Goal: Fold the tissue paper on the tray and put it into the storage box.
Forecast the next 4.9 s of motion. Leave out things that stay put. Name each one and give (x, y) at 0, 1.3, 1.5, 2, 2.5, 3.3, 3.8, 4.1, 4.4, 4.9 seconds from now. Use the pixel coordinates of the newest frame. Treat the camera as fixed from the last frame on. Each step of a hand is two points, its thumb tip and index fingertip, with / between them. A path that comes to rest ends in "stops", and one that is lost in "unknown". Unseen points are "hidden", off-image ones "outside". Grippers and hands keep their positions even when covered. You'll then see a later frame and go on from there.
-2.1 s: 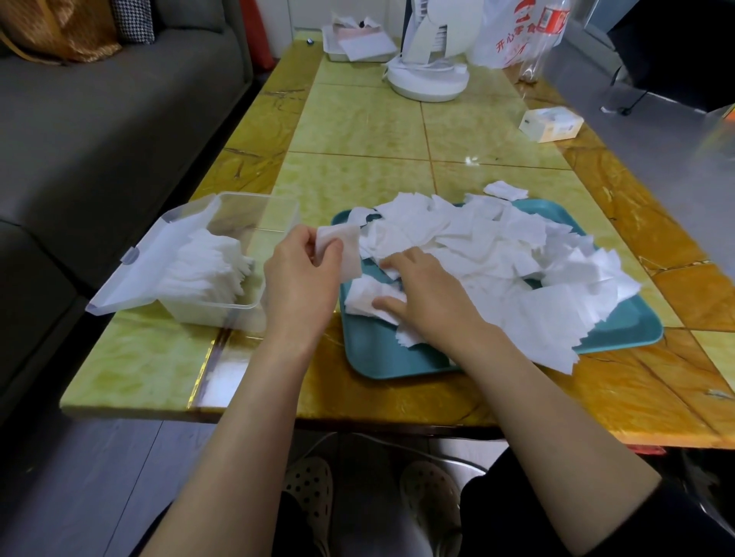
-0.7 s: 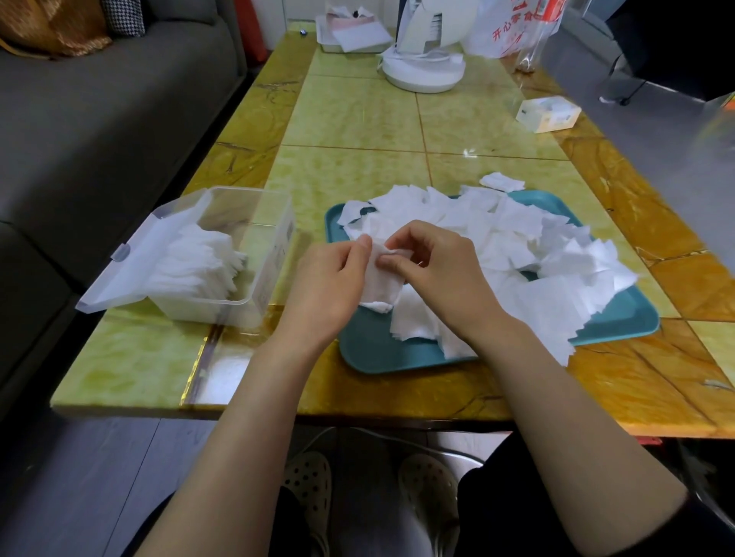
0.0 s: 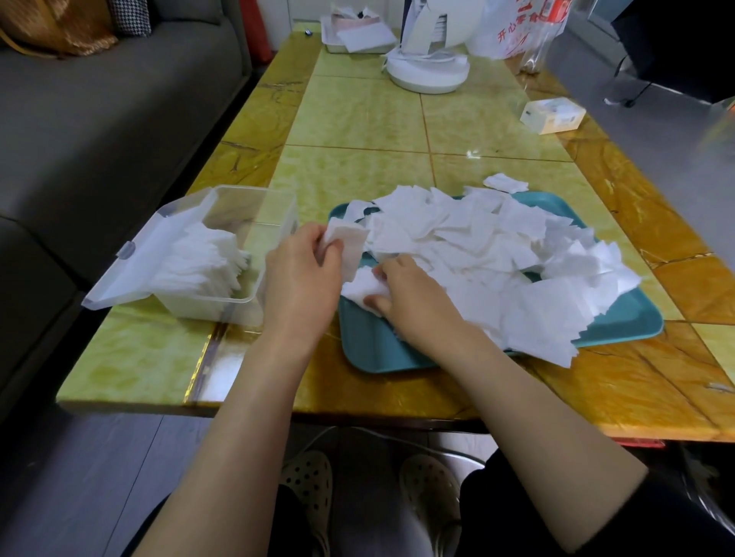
stack of white tissue squares: (346, 245) (365, 238) (367, 242) (343, 243) (343, 243) (340, 239) (340, 240) (340, 236) (370, 248) (375, 244)
white tissue square: (364, 288) (373, 237) (372, 242) hidden hidden hidden hidden hidden hidden hidden
white tissue square: hidden hidden hidden (389, 242) (398, 239) (390, 283) (387, 270) (364, 266) (381, 250) (381, 245)
left hand: (328, 238)/(325, 263) (344, 220)/(357, 245) (336, 206)/(360, 246) (331, 236)/(326, 264) (332, 235)/(324, 262) (325, 232)/(322, 257) (326, 231)/(323, 254) (348, 233)/(349, 251) (369, 235)/(375, 254) (364, 233)/(379, 247)
right hand: (367, 290)/(376, 265) (376, 236)/(377, 245) (372, 242)/(385, 257) (396, 252)/(391, 241) (410, 244)/(420, 222) (389, 276)/(397, 273) (395, 260)/(399, 266) (371, 257)/(367, 254) (380, 246)/(392, 225) (387, 245)/(376, 224)

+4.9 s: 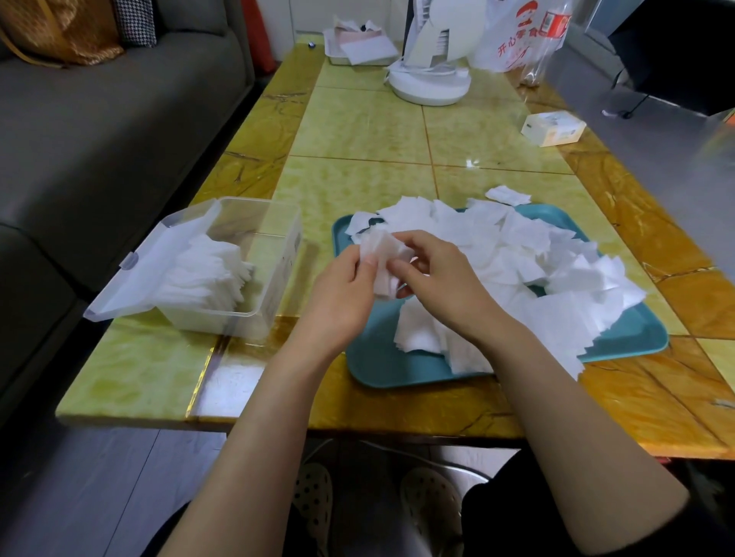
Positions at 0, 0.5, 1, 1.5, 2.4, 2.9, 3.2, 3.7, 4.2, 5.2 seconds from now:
stack of white tissue squares: (380, 257) (379, 256) (365, 268) (350, 263) (352, 254) (373, 259) (375, 252) (348, 278) (267, 200) (211, 244)
white tissue square: hidden hidden (402, 264) (390, 255) (379, 259) (382, 261) (378, 252) hidden hidden hidden
left hand: (370, 247)/(384, 261) (397, 244)/(406, 246) (362, 266)/(355, 265) (345, 261)/(335, 266) (363, 251)/(351, 261) (367, 254)/(379, 263) (392, 245)/(388, 264) (333, 289)/(345, 269) (222, 286)/(195, 251) (225, 299)/(184, 274)
right hand: (392, 258)/(381, 237) (388, 253)/(393, 239) (392, 254)/(387, 245) (403, 264)/(398, 264) (370, 246)/(378, 253) (365, 253)/(375, 251) (367, 249)/(385, 245) (347, 275)/(346, 268) (276, 197)/(282, 198) (220, 233)/(212, 233)

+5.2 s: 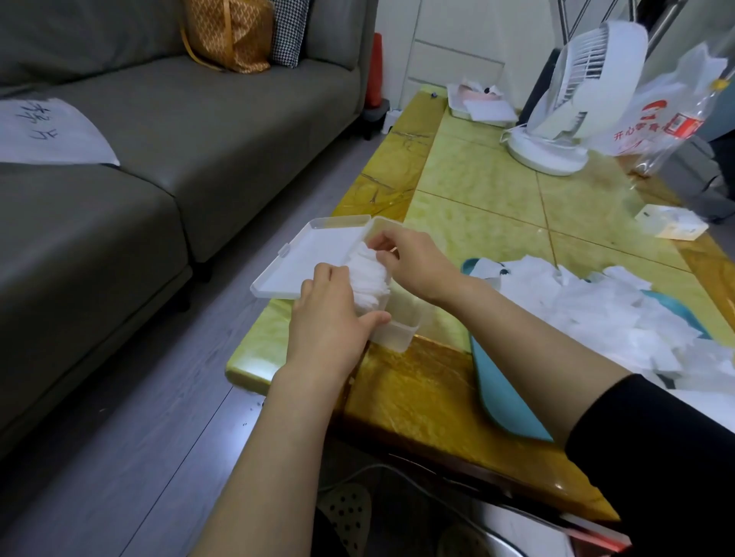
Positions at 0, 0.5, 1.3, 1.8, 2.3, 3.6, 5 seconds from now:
stack of white tissue squares: (369, 255) (384, 254) (384, 254) (384, 254) (384, 254) hidden hidden
stack of white tissue squares: hidden hidden (569, 375) (588, 376) (576, 332) (521, 299) (567, 340)
white tissue square: hidden hidden hidden hidden (575, 378) (559, 362) (587, 349)
left hand: (387, 309)/(352, 277) (409, 287)/(396, 244) (554, 382)/(541, 336) (550, 354)/(545, 351) (563, 306)/(565, 309) (511, 289)/(504, 304) (607, 305)/(565, 351)
right hand: (383, 249)/(372, 246) (461, 270)/(448, 261) (562, 392)/(563, 341) (578, 350)/(581, 350) (602, 314)/(602, 311) (552, 343)/(559, 325) (572, 318)/(588, 319)

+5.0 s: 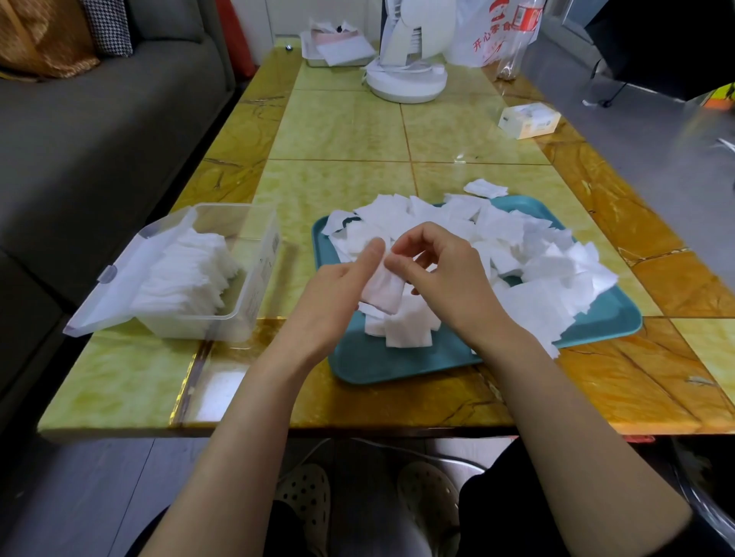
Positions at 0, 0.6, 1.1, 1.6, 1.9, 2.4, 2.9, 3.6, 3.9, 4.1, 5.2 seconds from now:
stack of white tissue squares: (379, 279) (343, 265) (345, 266) (371, 283) (378, 288) (377, 286) (349, 267) (350, 267) (341, 265) (338, 263) (365, 260)
white tissue square: (409, 328) (409, 328) (376, 285) (381, 289) (383, 296) (386, 294) hidden hidden hidden hidden hidden
white tissue square: hidden hidden hidden hidden hidden hidden (391, 294) (381, 293) (399, 289) (405, 286) (384, 274)
left hand: (390, 235)/(394, 288) (338, 257)/(346, 276) (358, 265)/(358, 284) (376, 270)/(405, 273) (387, 257)/(415, 274) (380, 280)/(377, 301) (342, 257)/(339, 273) (339, 258)/(339, 274) (329, 255)/(332, 274) (327, 254)/(331, 272) (372, 253)/(393, 276)
right hand: (384, 254)/(393, 252) (395, 311)/(391, 299) (378, 268)/(381, 259) (372, 275)/(380, 266) (376, 275)/(382, 263) (378, 266)/(386, 264) (394, 315)/(403, 279) (379, 295)/(371, 285) (387, 258)/(399, 258) (395, 260)/(406, 264) (373, 255)/(383, 250)

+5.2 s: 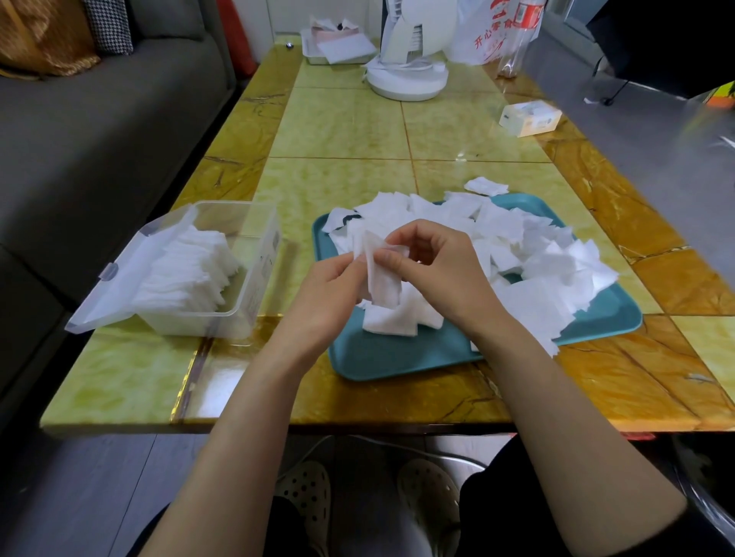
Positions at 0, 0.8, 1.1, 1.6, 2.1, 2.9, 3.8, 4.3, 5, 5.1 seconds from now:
stack of white tissue squares: (365, 257) (369, 272) (349, 261) (339, 259) (359, 265) (379, 277) (348, 258) (340, 249) (367, 253) (367, 253)
white tissue square: hidden (401, 300) (390, 292) (392, 279) (383, 289) (388, 283) hidden hidden hidden hidden
white tissue square: (389, 320) (389, 320) (389, 320) (389, 320) (389, 320) (389, 320) (387, 322) (382, 236) (371, 253) (371, 253)
left hand: (372, 250)/(393, 273) (365, 268)/(360, 288) (341, 258)/(338, 274) (331, 255)/(333, 268) (369, 272)/(377, 281) (373, 240)/(379, 283) (341, 248)/(331, 268) (328, 244)/(337, 263) (352, 217)/(367, 254) (378, 225)/(373, 270)
right hand: (373, 252)/(383, 247) (397, 244)/(396, 242) (391, 289)/(406, 269) (400, 249)/(397, 252) (376, 263)/(375, 262) (383, 253)/(393, 257) (392, 312)/(383, 294) (395, 236)/(388, 237) (389, 241)/(398, 250) (389, 242)/(397, 253)

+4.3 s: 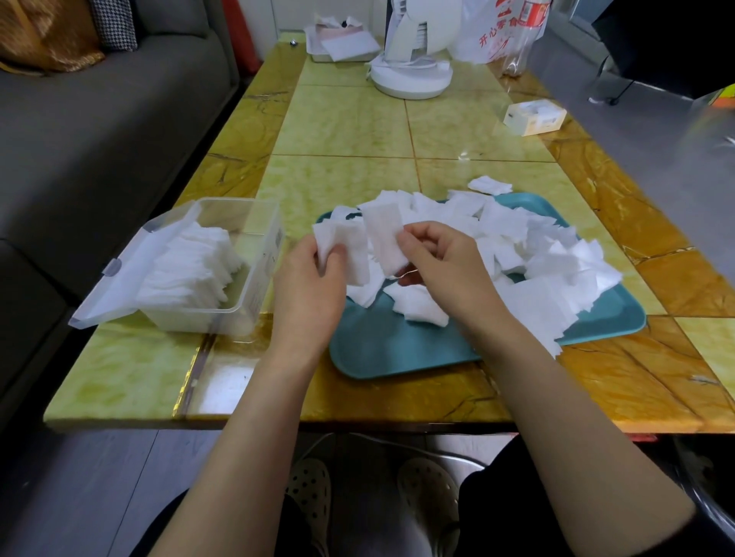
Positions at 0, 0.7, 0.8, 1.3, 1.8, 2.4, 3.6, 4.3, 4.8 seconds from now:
stack of white tissue squares: (343, 247) (371, 251) (370, 251) (348, 256) (305, 230) (217, 220) (202, 235) (208, 222) (208, 222)
white tissue square: (385, 234) (374, 251) (374, 251) hidden hidden hidden hidden hidden hidden
white tissue square: (418, 303) (418, 303) (418, 303) (418, 303) (418, 303) (418, 303) (418, 303) (418, 303) (341, 283)
left hand: (331, 241)/(340, 261) (355, 215)/(370, 252) (381, 223)/(375, 268) (341, 251)/(344, 256) (235, 254)/(244, 239) (162, 285)/(144, 269) (161, 283)/(148, 270) (172, 254)/(174, 229) (334, 299)/(331, 285)
right hand: (398, 234)/(391, 235) (392, 239)/(401, 248) (392, 240)/(400, 251) (347, 282)/(351, 229) (314, 233)/(312, 236) (233, 226)/(231, 232) (188, 217)/(193, 220) (237, 209)/(227, 208) (349, 294)/(361, 269)

